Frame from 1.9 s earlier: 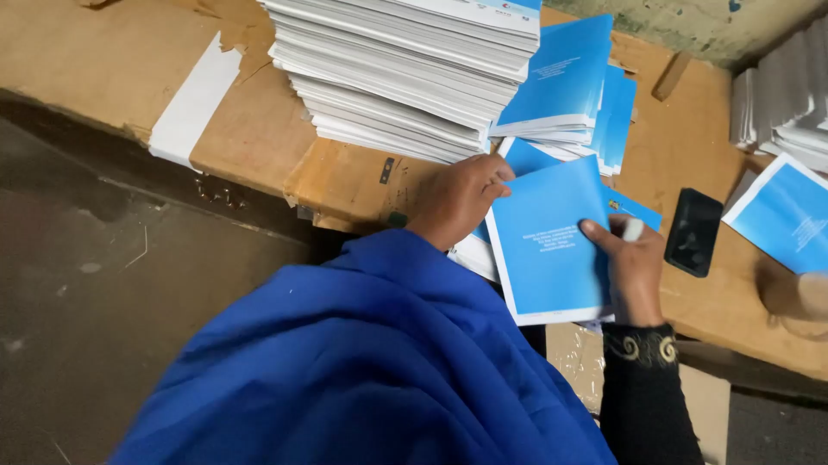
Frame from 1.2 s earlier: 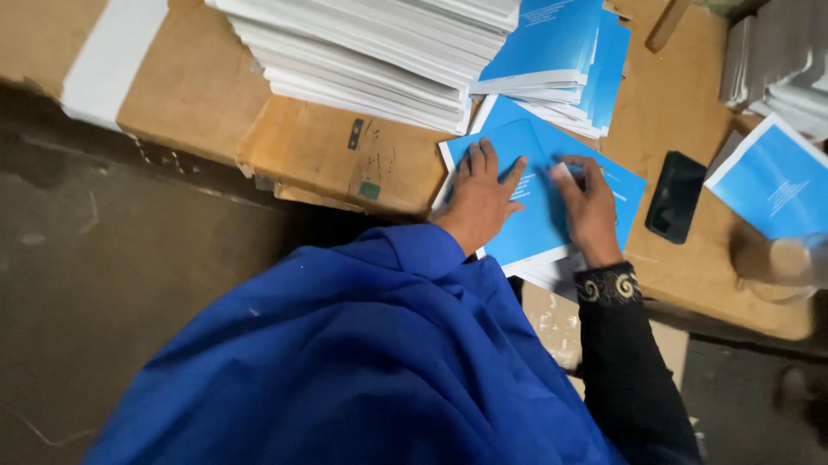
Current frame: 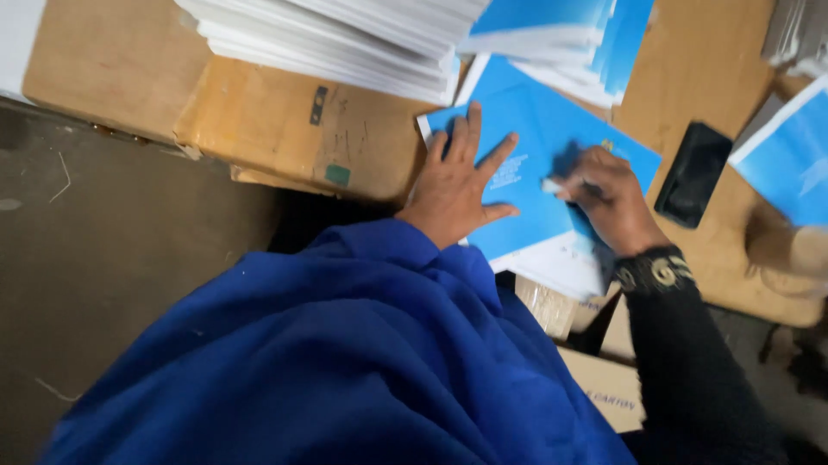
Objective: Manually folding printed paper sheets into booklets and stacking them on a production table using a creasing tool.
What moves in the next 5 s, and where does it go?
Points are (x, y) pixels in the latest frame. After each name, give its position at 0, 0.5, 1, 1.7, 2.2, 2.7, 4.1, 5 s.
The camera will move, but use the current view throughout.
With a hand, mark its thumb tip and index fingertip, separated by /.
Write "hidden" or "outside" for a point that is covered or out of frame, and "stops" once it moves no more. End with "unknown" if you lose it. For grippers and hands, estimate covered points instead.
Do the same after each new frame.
small white creasing tool: (552, 186) (594, 208) (716, 213) outside (623, 255) (624, 299) (626, 334) (626, 335)
blue and white booklet sheets: (498, 177) (500, 186) (545, 133) outside outside stops
blue and white booklet sheets: (556, 149) (556, 149) (556, 149) (556, 149) (556, 149) (559, 198) (592, 207) (590, 207)
left hand: (516, 214)/(513, 133) (512, 213)/(506, 136) (410, 148)/(391, 92) (410, 148)/(405, 132) (416, 147)/(413, 134) (616, 223)/(624, 217) (656, 223)/(617, 213) (647, 223)/(614, 212)
right hand: (556, 188)/(560, 190) (596, 215)/(591, 211) (640, 189)/(667, 216) outside (600, 254)/(619, 252) (605, 291)/(618, 301) (596, 294)/(620, 305) (599, 296)/(622, 309)

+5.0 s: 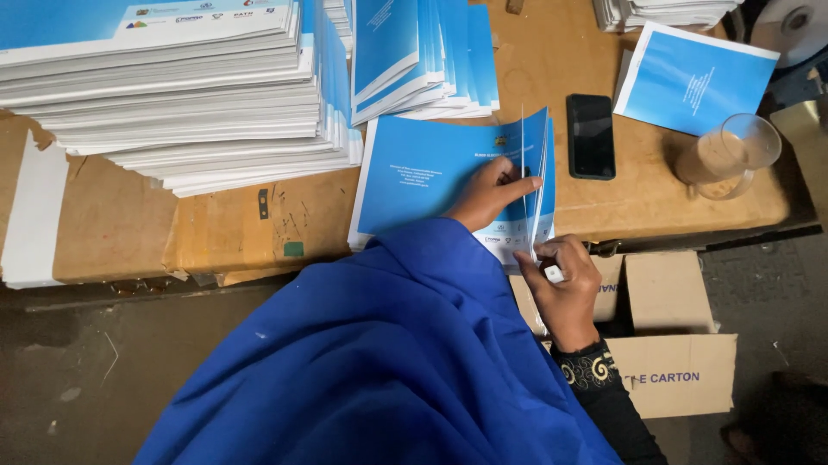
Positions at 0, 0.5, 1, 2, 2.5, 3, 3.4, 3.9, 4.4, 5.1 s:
small white creasing tool: (552, 274) (565, 258) (571, 236) (585, 211) (534, 226) (429, 282) (474, 294) (475, 291) (462, 308) (531, 258)
blue and white booklet sheets: (450, 182) (442, 184) (463, 198) (476, 166) (465, 145) (403, 198) (425, 245) (408, 263) (395, 272) (406, 300)
left hand: (539, 180)/(519, 185) (521, 179)/(514, 173) (435, 198)/(447, 174) (378, 183)/(365, 150) (387, 188)/(362, 164) (401, 214)/(389, 198) (404, 231)/(408, 211) (419, 310)/(410, 266) (400, 266)/(393, 275) (354, 229)/(358, 221)
right hand: (517, 252)/(538, 254) (538, 248)/(553, 242) (560, 253)/(535, 216) (548, 204)/(563, 201) (512, 223)/(529, 198) (406, 287)/(392, 239) (447, 265)/(433, 246) (489, 255)/(451, 229) (444, 268)/(438, 247) (466, 256)/(478, 230)

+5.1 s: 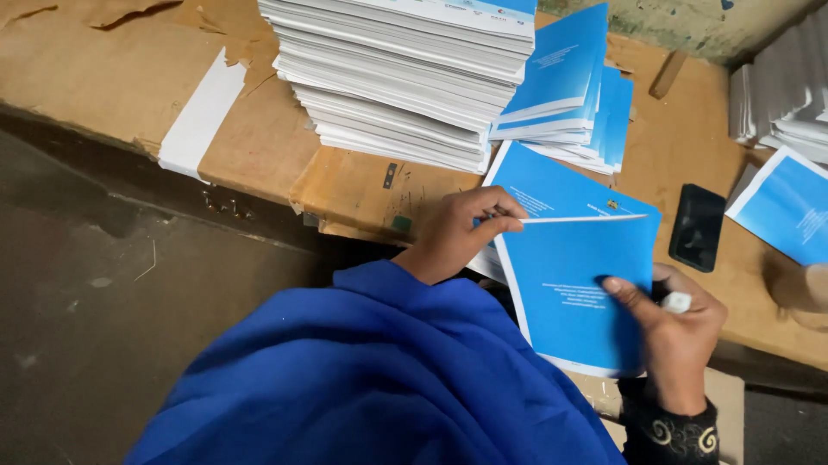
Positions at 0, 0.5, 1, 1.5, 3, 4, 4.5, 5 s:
small white creasing tool: (675, 304) (652, 239) (573, 194) (571, 193) (580, 256) (681, 229) (602, 96) (657, 324)
blue and white booklet sheets: (578, 292) (562, 259) (531, 224) (533, 229) (531, 228) (598, 170) (559, 75) (559, 88)
left hand: (520, 221)/(525, 217) (508, 193)/(513, 196) (482, 173)/(485, 181) (553, 250)/(531, 195) (547, 253)/(537, 191) (486, 222)/(480, 175) (453, 229)/(458, 196) (584, 269)/(598, 252)
right hand: (607, 282)/(623, 264) (591, 233)/(611, 225) (537, 201)/(571, 194) (561, 189)/(571, 196) (589, 257)/(584, 255) (629, 222)/(658, 231) (570, 94)/(600, 85) (625, 315)/(639, 317)

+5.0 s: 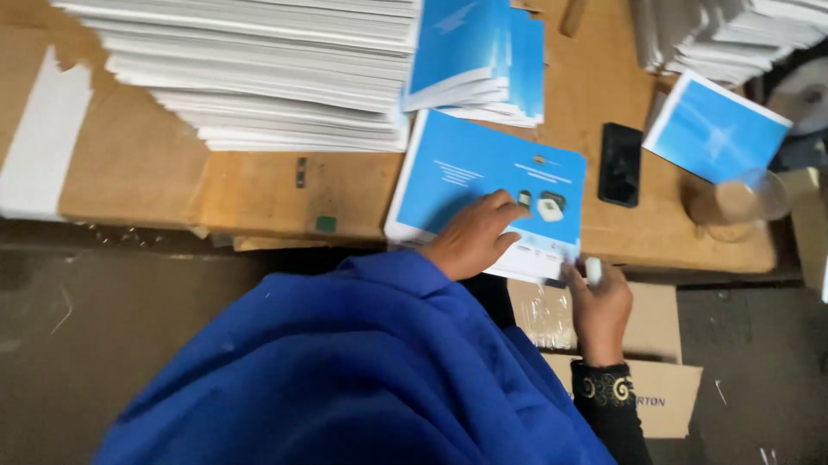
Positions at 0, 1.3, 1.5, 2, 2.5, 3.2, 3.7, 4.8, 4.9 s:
small white creasing tool: (593, 270) (578, 283) (565, 291) (564, 293) (578, 290) (700, 254) (678, 237) (608, 279) (601, 282)
blue and white booklet sheets: (489, 194) (495, 190) (491, 192) (491, 193) (491, 191) (554, 198) (557, 176) (499, 194) (505, 210)
left hand: (516, 234)/(527, 214) (581, 206)/(565, 193) (584, 210)/(557, 192) (579, 208)/(558, 196) (573, 203)/(558, 195) (479, 196)/(486, 181) (479, 162)/(461, 126) (483, 201)/(473, 165) (502, 212)/(479, 182)
right hand: (563, 267)/(576, 266) (555, 271)/(568, 271) (550, 274)/(562, 280) (552, 276)/(566, 283) (555, 277)/(576, 283) (679, 238)/(661, 228) (627, 217)/(653, 216) (597, 245)/(573, 222) (571, 248)/(569, 222)

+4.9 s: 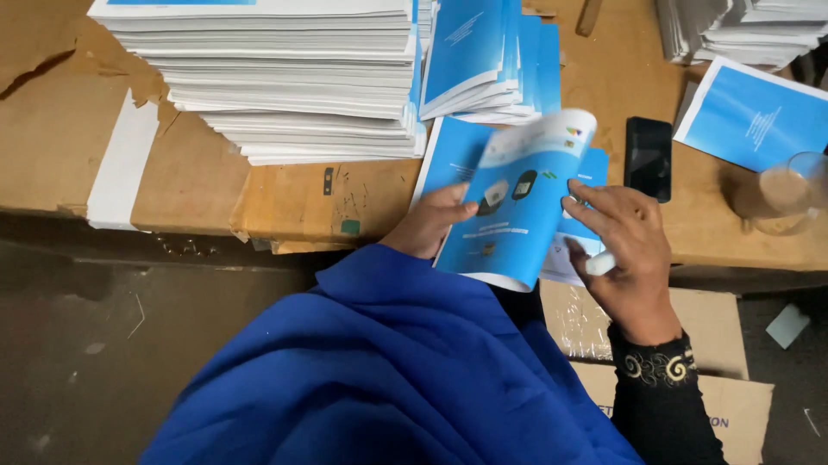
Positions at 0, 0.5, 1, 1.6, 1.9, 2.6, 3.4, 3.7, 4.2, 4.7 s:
small white creasing tool: (599, 265) (598, 282) (594, 292) (576, 294) (569, 299) (617, 214) (534, 171) (545, 160) (545, 221) (485, 134)
blue and white booklet sheets: (514, 203) (531, 227) (537, 227) (531, 242) (523, 253) (531, 237) (494, 204) stops
left hand: (502, 201)/(486, 177) (430, 160)/(442, 136) (508, 268)/(511, 240) (497, 239)/(496, 244) (502, 239)/(501, 237) (457, 205)/(462, 184) (459, 185)/(467, 184) (503, 228)/(473, 184) (502, 225)/(481, 167) (502, 223)/(482, 164)
right hand: (570, 233)/(563, 205) (602, 243)/(572, 223) (611, 259)/(584, 234) (540, 268)/(561, 232) (530, 268)/(551, 261) (556, 222)/(579, 210) (500, 183)/(535, 170) (538, 156)/(536, 161) (554, 224)/(548, 220) (490, 134)/(491, 133)

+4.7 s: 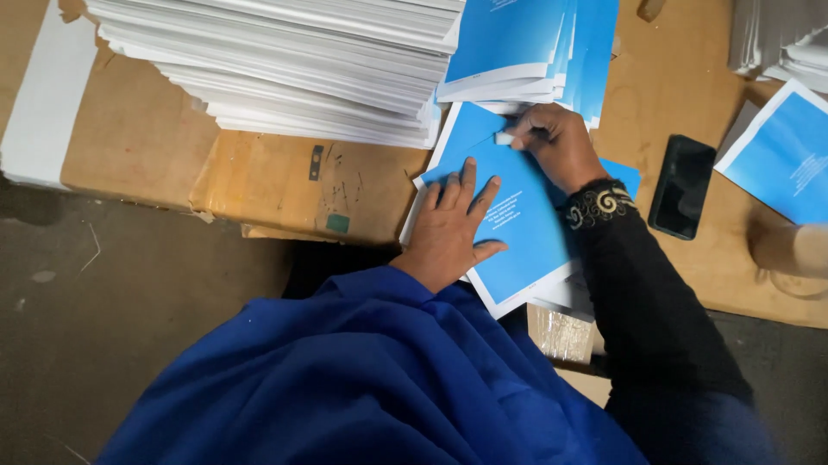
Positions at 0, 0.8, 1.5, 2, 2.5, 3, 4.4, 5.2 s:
small white creasing tool: (505, 138) (585, 241) (752, 91) (624, 219) (631, 324) (645, 330) (598, 353) (711, 324)
blue and white booklet sheets: (505, 217) (505, 229) outside (521, 26) stops
blue and white booklet sheets: (563, 207) (563, 207) (563, 207) (563, 207) (563, 207) (599, 281) (593, 298) (670, 381)
left hand: (508, 249)/(496, 179) (505, 254)/(494, 184) (441, 256)/(433, 204) (450, 261)/(470, 231) (589, 243)/(594, 235) (599, 238)/(593, 245) (624, 258)/(605, 244) (499, 268)/(515, 232)
right hand: (510, 139)/(512, 139) (588, 250)/(587, 231) (661, 71)/(704, 70) (590, 214)/(602, 206) (602, 317)/(615, 319) (614, 315)/(623, 327) (575, 325)/(595, 334) (719, 349)/(665, 287)

